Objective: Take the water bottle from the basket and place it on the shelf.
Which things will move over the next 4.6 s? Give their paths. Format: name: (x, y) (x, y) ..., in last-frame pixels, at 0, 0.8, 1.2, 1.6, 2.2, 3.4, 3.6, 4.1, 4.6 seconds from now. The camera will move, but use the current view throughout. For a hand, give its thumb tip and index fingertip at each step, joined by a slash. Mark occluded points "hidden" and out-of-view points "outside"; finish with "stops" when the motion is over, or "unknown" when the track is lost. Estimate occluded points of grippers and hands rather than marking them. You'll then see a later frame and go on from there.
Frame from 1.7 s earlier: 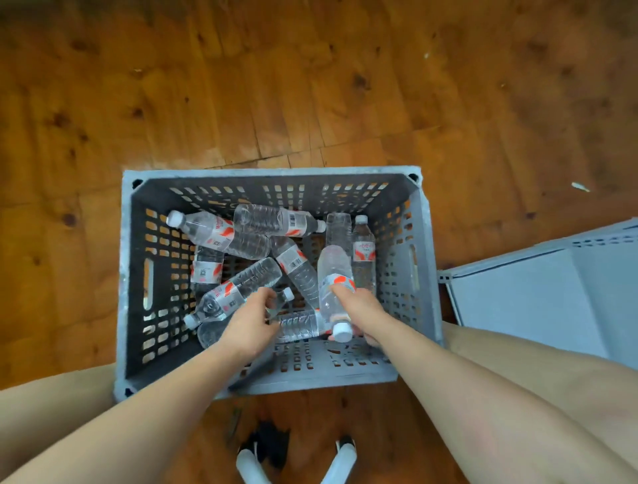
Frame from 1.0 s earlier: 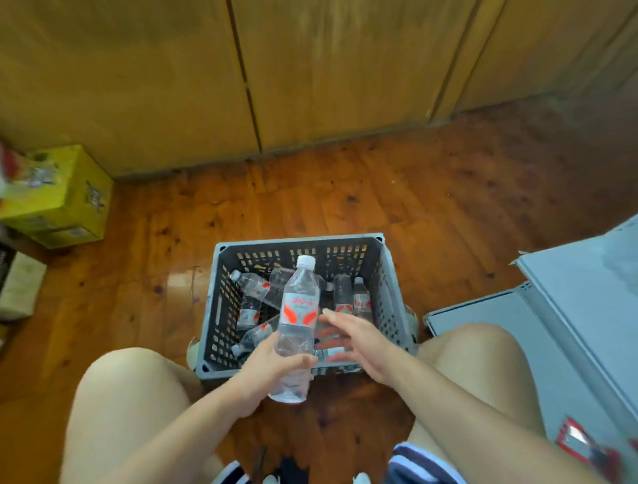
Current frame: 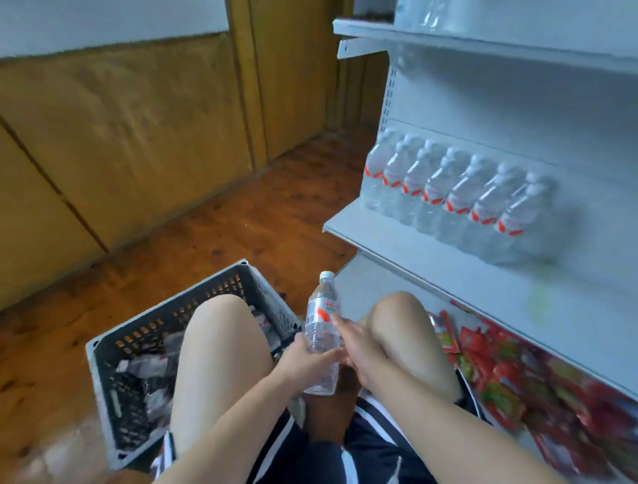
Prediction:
clear water bottle with red and white label: (323, 333) (520, 362) (552, 302) (562, 244) (549, 215) (548, 222) stops
left hand: (347, 353)/(336, 351) (485, 398)/(480, 375) (506, 349)/(510, 317) (477, 280)/(476, 264) (467, 280)/(470, 271) (353, 323)/(359, 322) (321, 330)/(329, 328) (202, 398)/(211, 390) (168, 414)/(177, 405)
right hand: (329, 316)/(320, 324) (493, 361)/(493, 358) (492, 326)/(521, 324) (521, 270)/(556, 263) (523, 239)/(551, 228) (379, 321)/(374, 318) (344, 317)/(338, 316) (270, 354)/(262, 358) (243, 341)/(239, 342)

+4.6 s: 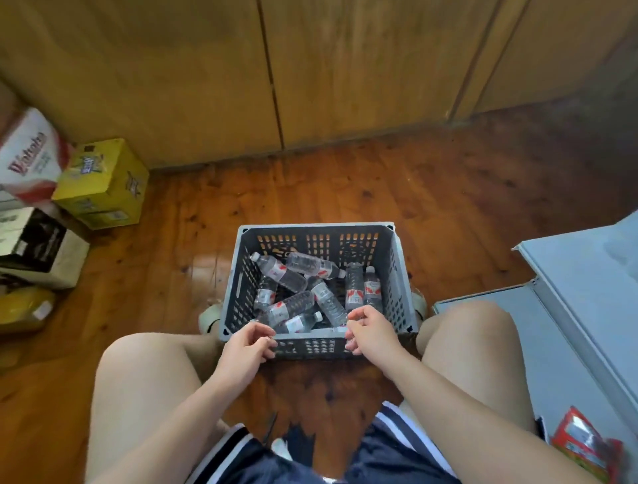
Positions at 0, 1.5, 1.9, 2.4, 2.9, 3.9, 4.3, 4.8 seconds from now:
clear water bottle with red and white label: (286, 309) (294, 284) (317, 325) (355, 376) (459, 407) outside outside outside
left hand: (263, 341)/(273, 339) (296, 295)/(276, 294) (318, 328)/(306, 312) (346, 339)/(336, 320) (484, 383)/(466, 334) outside outside outside
right hand: (352, 321)/(349, 320) (323, 308)/(321, 292) (322, 342)/(326, 312) (334, 378)/(350, 349) (419, 390)/(445, 368) outside outside outside

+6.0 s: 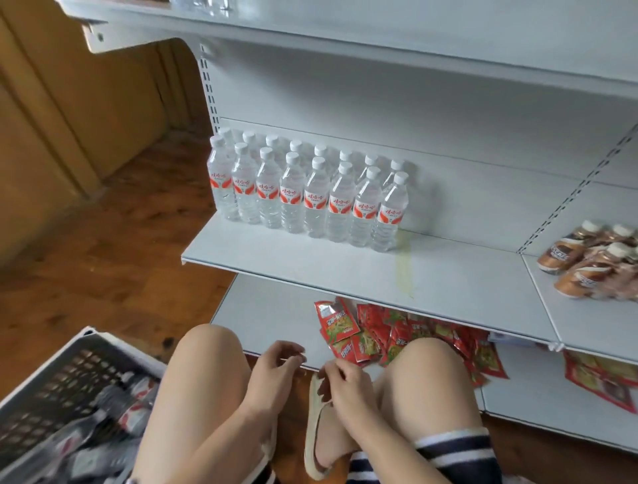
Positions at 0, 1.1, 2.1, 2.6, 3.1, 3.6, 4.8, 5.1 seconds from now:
clear water bottle with red and white label: hidden (101, 459) (101, 459) (89, 464) (84, 464) outside (152, 403) (238, 376)
left hand: (299, 359)/(305, 354) outside outside outside outside outside (174, 387)/(172, 389) (251, 368)/(251, 373)
right hand: (329, 363)/(323, 384) (120, 483)/outside (68, 463)/(62, 473) (105, 468)/(101, 444) (84, 470)/(99, 459) outside (163, 426)/(185, 425) (248, 404)/(272, 389)

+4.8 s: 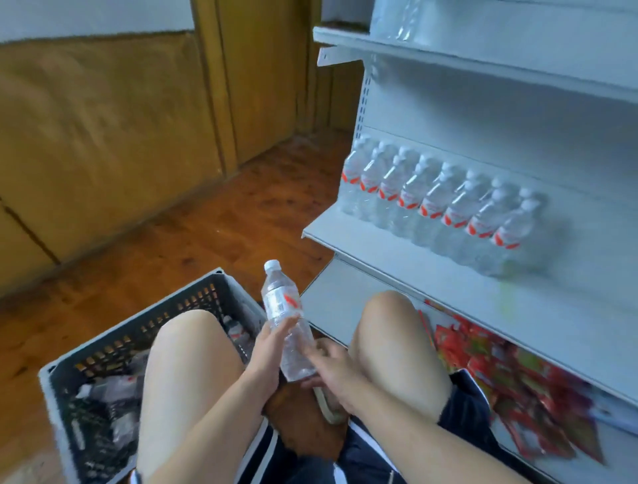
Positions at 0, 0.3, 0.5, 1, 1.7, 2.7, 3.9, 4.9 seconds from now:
clear water bottle with red and white label: (287, 320) (351, 326) (400, 334) (483, 338) (549, 259) (541, 233) (541, 233) hidden
left hand: (301, 316)/(297, 319) (361, 324)/(355, 331) (413, 341)/(399, 343) (475, 359)/(470, 342) (485, 279)/(486, 269) (449, 297)/(459, 291) (286, 339)/(294, 335) (216, 359)/(221, 349)
right hand: (293, 339)/(299, 350) (354, 350)/(370, 350) (395, 363)/(414, 359) (456, 363)/(479, 355) (514, 279)/(538, 274) (499, 305)/(496, 300) (318, 329)/(312, 333) (242, 331)/(238, 338)

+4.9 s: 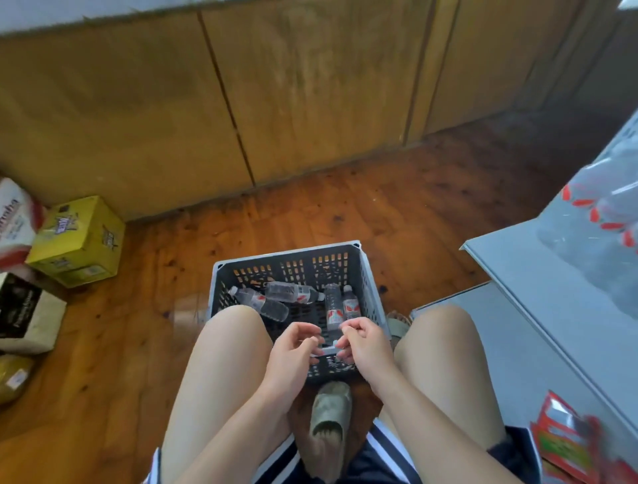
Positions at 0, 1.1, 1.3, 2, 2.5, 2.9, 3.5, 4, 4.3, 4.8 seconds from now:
clear water bottle with red and white label: hidden (276, 348) (276, 348) (275, 356) (269, 325) (263, 326) (326, 372) (414, 389) (479, 433) outside
left hand: (312, 341)/(320, 334) (246, 355)/(254, 346) (241, 341)/(246, 336) (272, 368)/(272, 350) (273, 331)/(267, 328) (273, 329)/(275, 326) (315, 363)/(331, 365) (399, 347)/(405, 361) (476, 378)/(477, 388) outside/(637, 483)
right hand: (347, 326)/(340, 330) (308, 325)/(305, 330) (294, 317)/(291, 321) (295, 337)/(300, 336) (291, 323)/(296, 325) (289, 340)/(282, 336) (317, 377)/(322, 376) (415, 396)/(401, 385) (491, 443)/(460, 417) outside

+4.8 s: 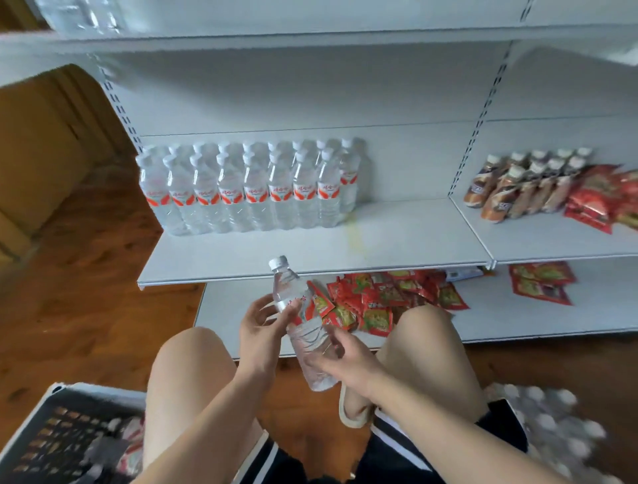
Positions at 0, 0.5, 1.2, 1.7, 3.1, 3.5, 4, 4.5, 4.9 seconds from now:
clear water bottle with red and white label: (303, 323) (361, 238) (354, 188) (354, 187) hidden hidden hidden hidden hidden
left hand: (299, 304)/(285, 296) (369, 238)/(351, 213) (323, 249)/(316, 236) (309, 262)/(307, 244) (145, 476)/(156, 465) outside outside outside outside
right hand: (303, 357)/(312, 330) (345, 273)/(356, 254) (347, 215)/(359, 200) (350, 232)/(366, 217) (160, 424)/(153, 435) outside outside (101, 482)/outside (163, 454)/(177, 437)

